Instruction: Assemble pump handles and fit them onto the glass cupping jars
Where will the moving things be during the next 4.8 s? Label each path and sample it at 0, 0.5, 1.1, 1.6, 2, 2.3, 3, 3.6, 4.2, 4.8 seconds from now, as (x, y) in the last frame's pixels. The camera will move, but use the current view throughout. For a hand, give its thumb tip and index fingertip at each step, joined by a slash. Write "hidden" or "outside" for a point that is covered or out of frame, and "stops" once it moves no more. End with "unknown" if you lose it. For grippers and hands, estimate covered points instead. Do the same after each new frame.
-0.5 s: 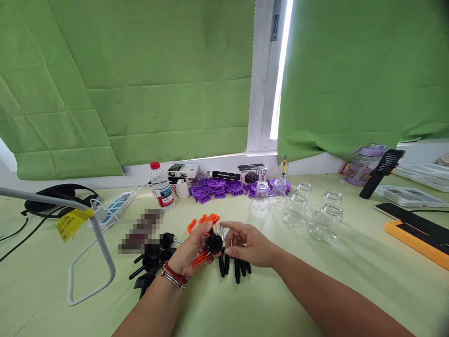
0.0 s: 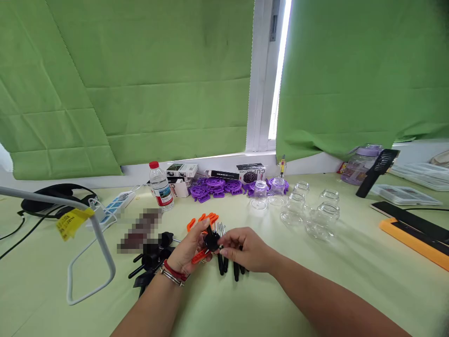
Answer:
black and orange pump assembly: (212, 242) (211, 228) (232, 194) (227, 208) stops
black pump head with metal rod: (166, 240) (166, 240) (166, 240) (166, 240) (166, 240) (166, 240) (166, 240) (169, 232) (173, 225) (165, 216)
right hand: (222, 258)/(217, 254) (225, 231)/(216, 252) (241, 213)/(239, 214) (241, 212)/(240, 214) (244, 214)/(243, 210) (232, 221)/(232, 220) (228, 253)/(242, 275) (239, 230)/(244, 242) (235, 231)/(239, 239) (201, 239)/(199, 238)

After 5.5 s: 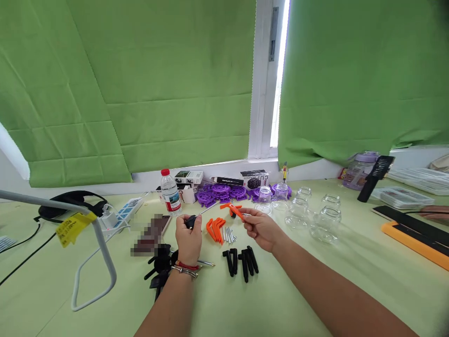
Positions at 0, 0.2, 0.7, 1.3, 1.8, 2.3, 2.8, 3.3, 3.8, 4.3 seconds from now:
black pump head with metal rod: (191, 222) (206, 225) (222, 231) (227, 234) (231, 238) (231, 238) (235, 243) (245, 246) (239, 245) (208, 226)
orange lever: (232, 208) (249, 207) (244, 225) (241, 231) (240, 232) (242, 232) (243, 235) (248, 237) (246, 234) (212, 218)
left hand: (200, 215)/(192, 218) (216, 221)/(208, 217) (234, 232)/(227, 221) (241, 240)/(233, 222) (226, 230)/(229, 218) (226, 226)/(233, 220) (232, 232)/(239, 225) (241, 237)/(247, 234) (234, 231)/(245, 236) (206, 218)/(209, 219)
right hand: (240, 218)/(239, 211) (261, 223)/(258, 213) (258, 236)/(253, 228) (256, 233)/(252, 231) (254, 233)/(250, 234) (249, 238)/(247, 236) (251, 240)/(246, 236) (256, 233)/(253, 234) (257, 235)/(252, 232) (241, 239)/(237, 240)

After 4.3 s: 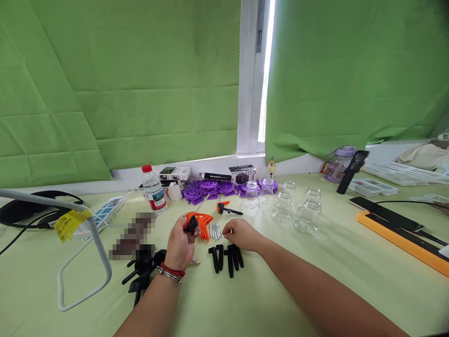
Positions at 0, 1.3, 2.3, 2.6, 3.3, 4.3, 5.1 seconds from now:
black pump head with metal rod: (192, 225) (192, 227) (221, 243) (227, 248) (222, 243) (207, 228) (213, 230)
orange lever: (195, 216) (194, 219) (226, 234) (232, 239) (219, 238) (209, 217) (213, 219)
silver screw: hidden (220, 224) (229, 227) (228, 231) hidden hidden hidden
left hand: (189, 217)/(193, 217) (189, 218)/(195, 219) (217, 228)/(227, 228) (223, 232)/(231, 239) (218, 226)/(228, 234) (201, 220)/(210, 217) (211, 223)/(216, 222)
right hand: (228, 235)/(224, 236) (227, 228)/(224, 223) (232, 223)/(229, 216) (235, 224)/(229, 218) (224, 232)/(214, 230) (217, 236)/(211, 237) (219, 237)/(219, 239)

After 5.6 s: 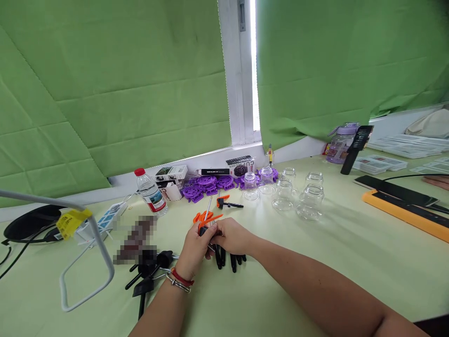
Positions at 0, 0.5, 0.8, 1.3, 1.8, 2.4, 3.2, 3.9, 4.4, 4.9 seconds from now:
orange lever: (209, 221) (206, 219) (207, 217) (204, 218) (194, 214) (193, 215) (199, 215) (204, 217) stops
black handle grip: (243, 256) (243, 256) (243, 256) (243, 256) (243, 256) (241, 249) (235, 232) (224, 231) stops
left hand: (217, 224)/(213, 231) (211, 222)/(212, 228) (211, 219)/(214, 227) (209, 218)/(213, 224) (201, 216)/(203, 220) (198, 216)/(200, 221) (205, 217)/(208, 218) (209, 218)/(211, 222) (208, 217)/(209, 222) (211, 218)/(210, 221)
right hand: (213, 242)/(211, 251) (213, 239)/(215, 241) (211, 241)/(211, 237) (213, 240)/(212, 228) (227, 230)/(226, 225) (243, 253)/(251, 247) (238, 236)/(239, 237) (231, 238)/(229, 230) (226, 239)/(229, 229) (225, 238)/(227, 229)

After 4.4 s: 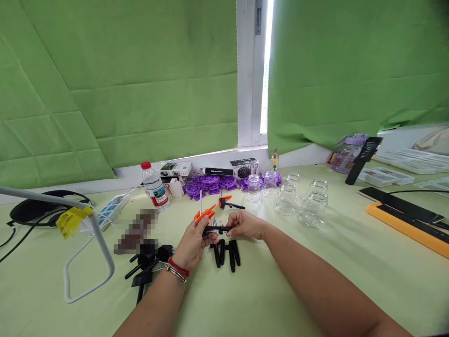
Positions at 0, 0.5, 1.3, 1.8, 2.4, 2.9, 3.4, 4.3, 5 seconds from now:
black pump head with metal rod: (207, 230) (209, 231) (209, 231) (208, 230) (209, 230) (209, 230) (193, 221) (187, 210) (195, 216)
orange lever: (204, 214) (206, 216) (206, 215) (205, 214) (205, 215) (205, 215) (198, 208) (185, 207) (193, 210)
black handle grip: (225, 229) (225, 229) (222, 228) (220, 228) (221, 227) (221, 228) (205, 229) (199, 224) (201, 225)
left hand: (210, 215)/(210, 219) (214, 216)/(212, 219) (214, 217)/(212, 219) (213, 217)/(211, 218) (212, 217)/(211, 220) (212, 217)/(210, 219) (188, 213)/(189, 214) (186, 214)/(189, 203) (211, 223)/(199, 206)
right hand: (227, 238)/(230, 229) (226, 237)/(228, 229) (224, 234)/(227, 228) (224, 235)/(227, 228) (224, 233)/(227, 227) (224, 233)/(227, 227) (211, 235)/(217, 231) (206, 225)/(211, 230) (206, 225)/(215, 233)

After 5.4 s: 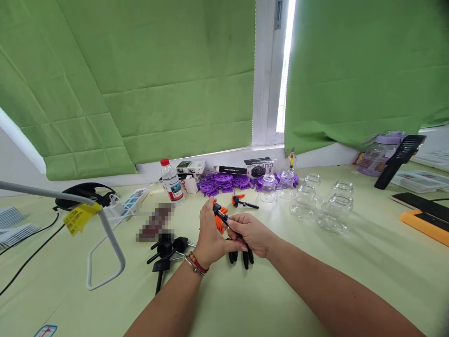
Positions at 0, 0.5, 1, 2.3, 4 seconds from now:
black handle grip: (225, 219) (229, 224) (232, 234) (228, 232) (227, 227)
left hand: (245, 244)/(214, 196) (242, 239)/(217, 199) (239, 240)/(222, 201) (234, 234)/(218, 202) (235, 230)/(220, 207)
right hand: (224, 220)/(227, 229) (221, 223)/(226, 232) (220, 228)/(228, 237) (223, 228)/(231, 238) (240, 229)/(235, 230)

